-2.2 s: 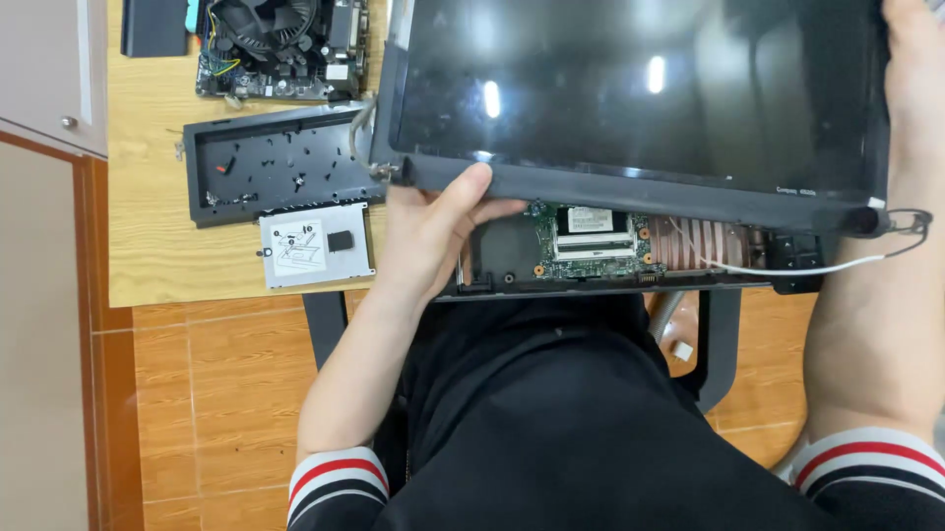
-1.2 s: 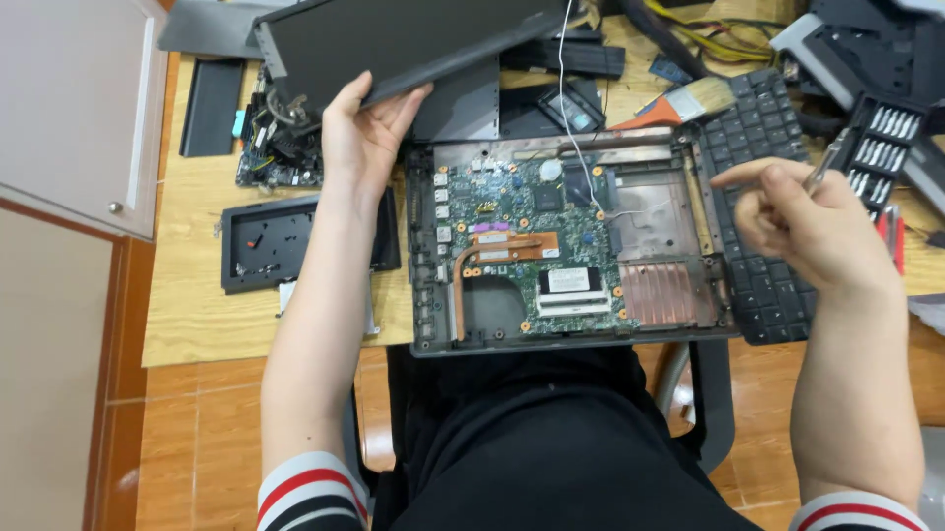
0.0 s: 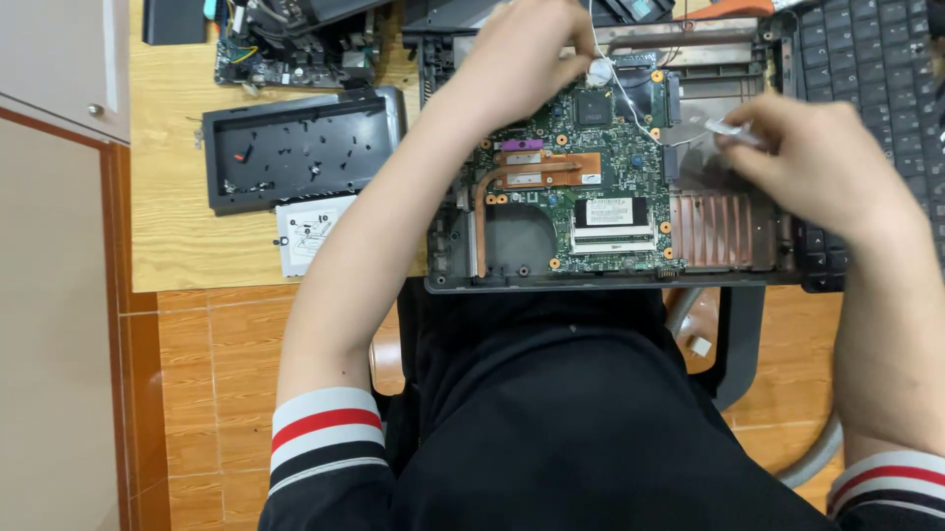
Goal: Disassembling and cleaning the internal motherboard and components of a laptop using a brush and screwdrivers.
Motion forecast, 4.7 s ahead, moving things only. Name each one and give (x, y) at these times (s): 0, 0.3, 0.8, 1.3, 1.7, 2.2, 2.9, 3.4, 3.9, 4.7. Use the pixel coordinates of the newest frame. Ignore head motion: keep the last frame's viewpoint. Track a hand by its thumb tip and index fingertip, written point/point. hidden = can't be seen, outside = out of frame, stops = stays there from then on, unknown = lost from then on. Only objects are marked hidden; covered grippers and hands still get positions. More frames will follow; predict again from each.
silver precision screwdriver: (735, 133) hidden hidden hidden (743, 168) (708, 251) (745, 229) (547, 239) (497, 194) (482, 175)
orange-handled paintbrush: (734, 7) (734, 7) (734, 7) (734, 7) (734, 7) (734, 7) (734, 7) (734, 7) (734, 7) outside
left hand: (587, 60)/(587, 46) (726, 43)/(722, 39) (722, 70)/(743, 53) (557, 115)/(572, 58) (695, 170)/(711, 131) (671, 248)/(706, 234) (653, 281)/(653, 247) (581, 238)/(587, 211) (526, 204)/(521, 183) (523, 193)/(529, 169)
right hand: (727, 140)/(732, 119) (792, 1)/(763, 37) (747, 38)/(779, 89) (887, 106)/(892, 104) (717, 173)/(725, 139) (720, 266)/(711, 229) (697, 251)/(691, 250) (686, 170)/(658, 132) (632, 90)/(634, 67) outside

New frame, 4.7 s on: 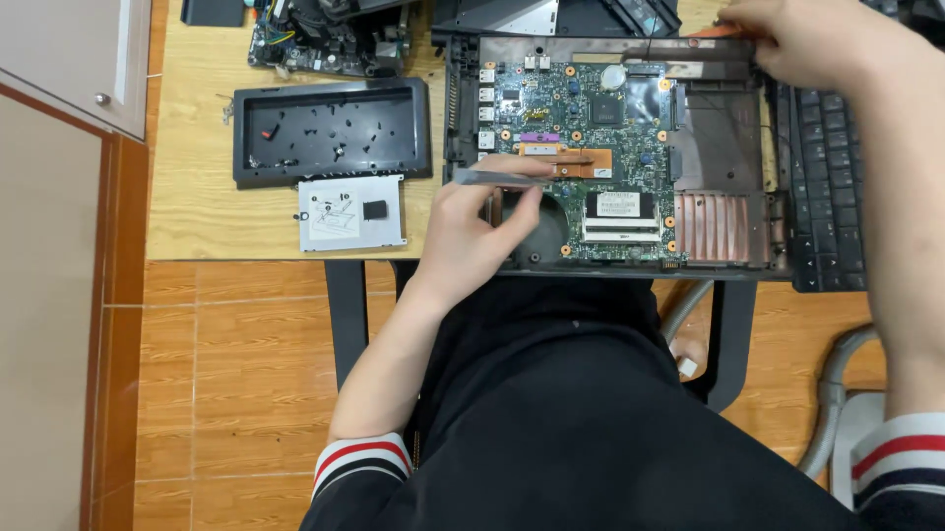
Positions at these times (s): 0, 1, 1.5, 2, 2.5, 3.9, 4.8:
silver precision screwdriver: (499, 178) (523, 190) (626, 210) (682, 153) (673, 157) (675, 160) (734, 135)
orange-handled paintbrush: (727, 28) (584, 187) (602, 298) (516, 175) (481, 122) (558, 64) (569, 65)
left hand: (535, 196)/(541, 174) (569, 221)/(584, 204) (623, 283)/(628, 259) (484, 139)/(426, 60) (453, 118)/(319, 48) (561, 58)/(551, 21) (539, 40)/(527, 2)
right hand: (760, 47)/(728, 24) (604, 231)/(592, 170) (593, 245)/(589, 225) (653, 152)/(644, 140) (639, 157)/(638, 138) (647, 151)/(641, 145) (719, 109)/(710, 118)

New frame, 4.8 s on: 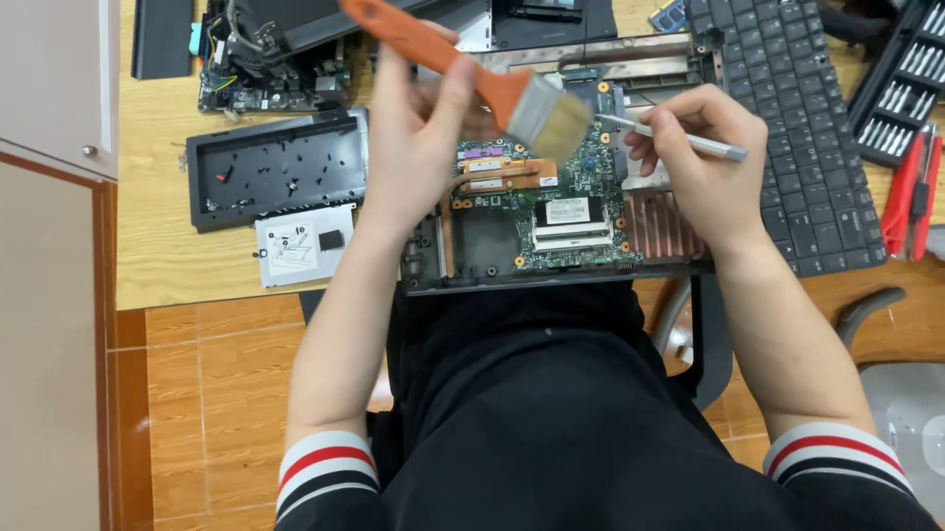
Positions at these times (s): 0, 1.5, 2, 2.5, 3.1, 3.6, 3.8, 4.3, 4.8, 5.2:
silver precision screwdriver: (676, 137) (650, 154) (762, 110) (708, 93) (691, 76) (712, 87) (708, 100) (717, 109) (694, 144) (694, 166)
left hand: (461, 68)/(448, 33) (476, 65)/(455, 31) (432, 103)/(387, 49) (427, 158)/(394, 108) (354, 209)/(346, 190) (338, 207)/(333, 190) (336, 204)/(331, 186) (451, 242)/(456, 209) (483, 133)/(490, 109) (571, 166)/(557, 143)
right hand: (658, 113)/(652, 123) (632, 133)/(628, 135) (761, 116)/(740, 71) (697, 84)/(695, 64) (682, 65)/(672, 49) (702, 79)/(692, 72) (699, 91)/(688, 75) (709, 99)/(700, 89) (680, 131)/(672, 120) (673, 159)/(673, 142)

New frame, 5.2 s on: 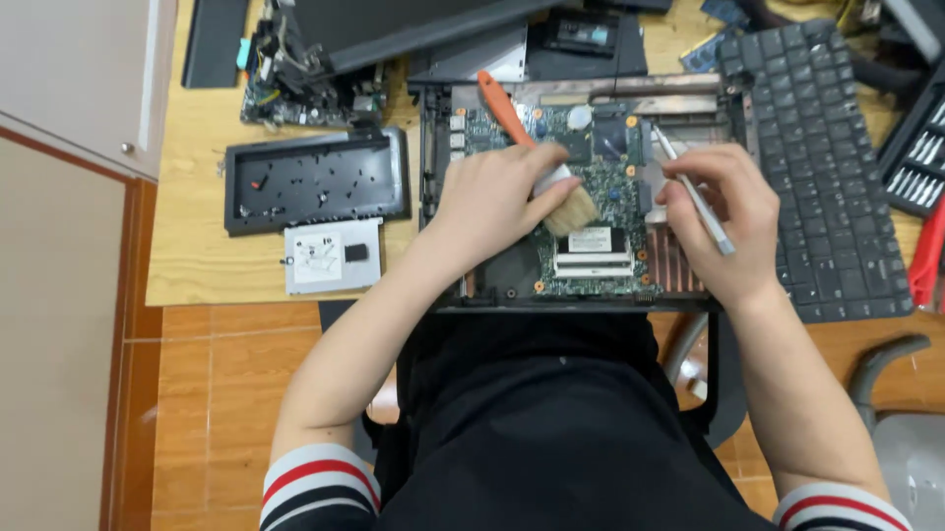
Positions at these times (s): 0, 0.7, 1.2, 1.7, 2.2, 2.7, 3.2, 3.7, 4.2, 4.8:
silver precision screwdriver: (694, 192) (583, 241) (429, 131) (494, 113) (493, 129) (516, 126) (532, 210) (525, 203) (526, 196) (533, 201)
orange-handled paintbrush: (529, 149) (529, 149) (527, 137) (620, 71) (624, 101) (614, 97) (627, 60) (674, 115) (667, 158) (608, 89)
left hand: (574, 185)/(562, 162) (526, 227)/(540, 192) (465, 151)/(465, 128) (513, 135)/(513, 113) (514, 147)/(515, 128) (528, 159)/(531, 146) (525, 238)/(524, 223) (525, 236)/(528, 214) (524, 233)/(521, 215) (525, 240)/(520, 224)
right hand: (674, 183)/(674, 167) (549, 255)/(540, 215) (521, 141)/(538, 124) (648, 48)/(644, 32) (626, 97)/(622, 79) (623, 85)/(609, 84) (606, 52)/(628, 84) (657, 106)/(663, 102) (644, 157)/(644, 153) (600, 86)/(597, 78)

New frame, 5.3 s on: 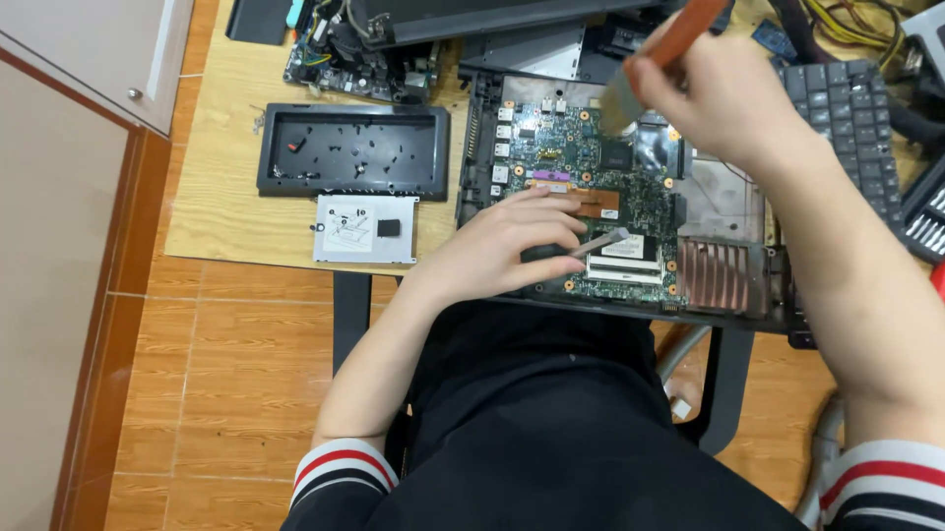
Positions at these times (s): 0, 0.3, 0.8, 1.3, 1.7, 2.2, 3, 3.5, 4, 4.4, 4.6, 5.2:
silver precision screwdriver: (594, 245) (595, 249) (596, 248) (597, 242) (596, 247) (593, 241) (587, 255) (586, 250) (563, 220) (517, 188) (535, 206) (675, 241)
orange-handled paintbrush: (657, 56) (648, 56) (661, 108) (680, 143) (716, 74) (699, 98) (658, 132) (832, 79) (867, 113) (823, 123) stops
left hand: (574, 273)/(573, 252) (575, 276)/(572, 253) (576, 274)/(573, 251) (579, 270)/(575, 248) (581, 271)/(574, 252) (582, 266)/(572, 251) (580, 274)/(574, 258) (578, 270)/(576, 248) (564, 245)/(561, 229) (534, 212)/(537, 201) (543, 221)/(546, 217) (581, 257)/(582, 240)
right hand: (634, 69)/(635, 61) (628, 69)/(640, 67) (651, 119)/(656, 102) (655, 169)/(640, 151) (696, 73)/(692, 55) (662, 106)/(661, 88) (636, 145)/(639, 126) (795, 79)/(804, 52) (862, 128)/(850, 96) (847, 147)/(837, 108) (740, 175)/(732, 158) (680, 240)/(668, 229)

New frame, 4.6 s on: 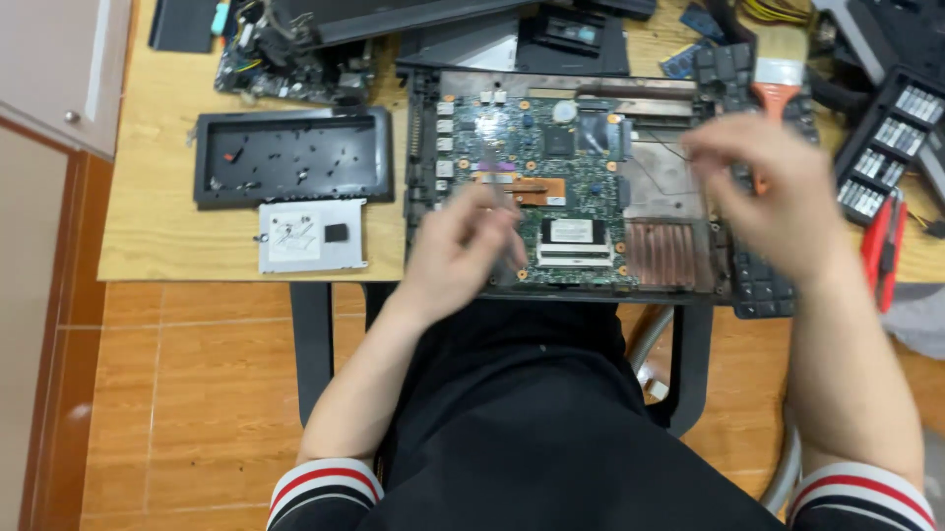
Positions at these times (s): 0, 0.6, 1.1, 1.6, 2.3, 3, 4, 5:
silver precision screwdriver: (499, 207) (639, 233) (683, 213) (669, 135) (659, 146) (661, 154) (686, 182) (669, 193)
left hand: (508, 221)/(511, 217) (547, 255)/(546, 238) (541, 240)/(537, 228) (525, 231)/(525, 215) (524, 232)/(524, 216) (526, 233)/(523, 217) (526, 231)/(526, 209) (589, 170)/(594, 107)
right hand: (701, 162)/(691, 145) (645, 231)/(633, 221) (625, 232)/(605, 223) (633, 144)/(628, 136) (625, 150)/(620, 139) (627, 159)/(621, 148) (649, 179)/(652, 171) (636, 186)/(636, 172)

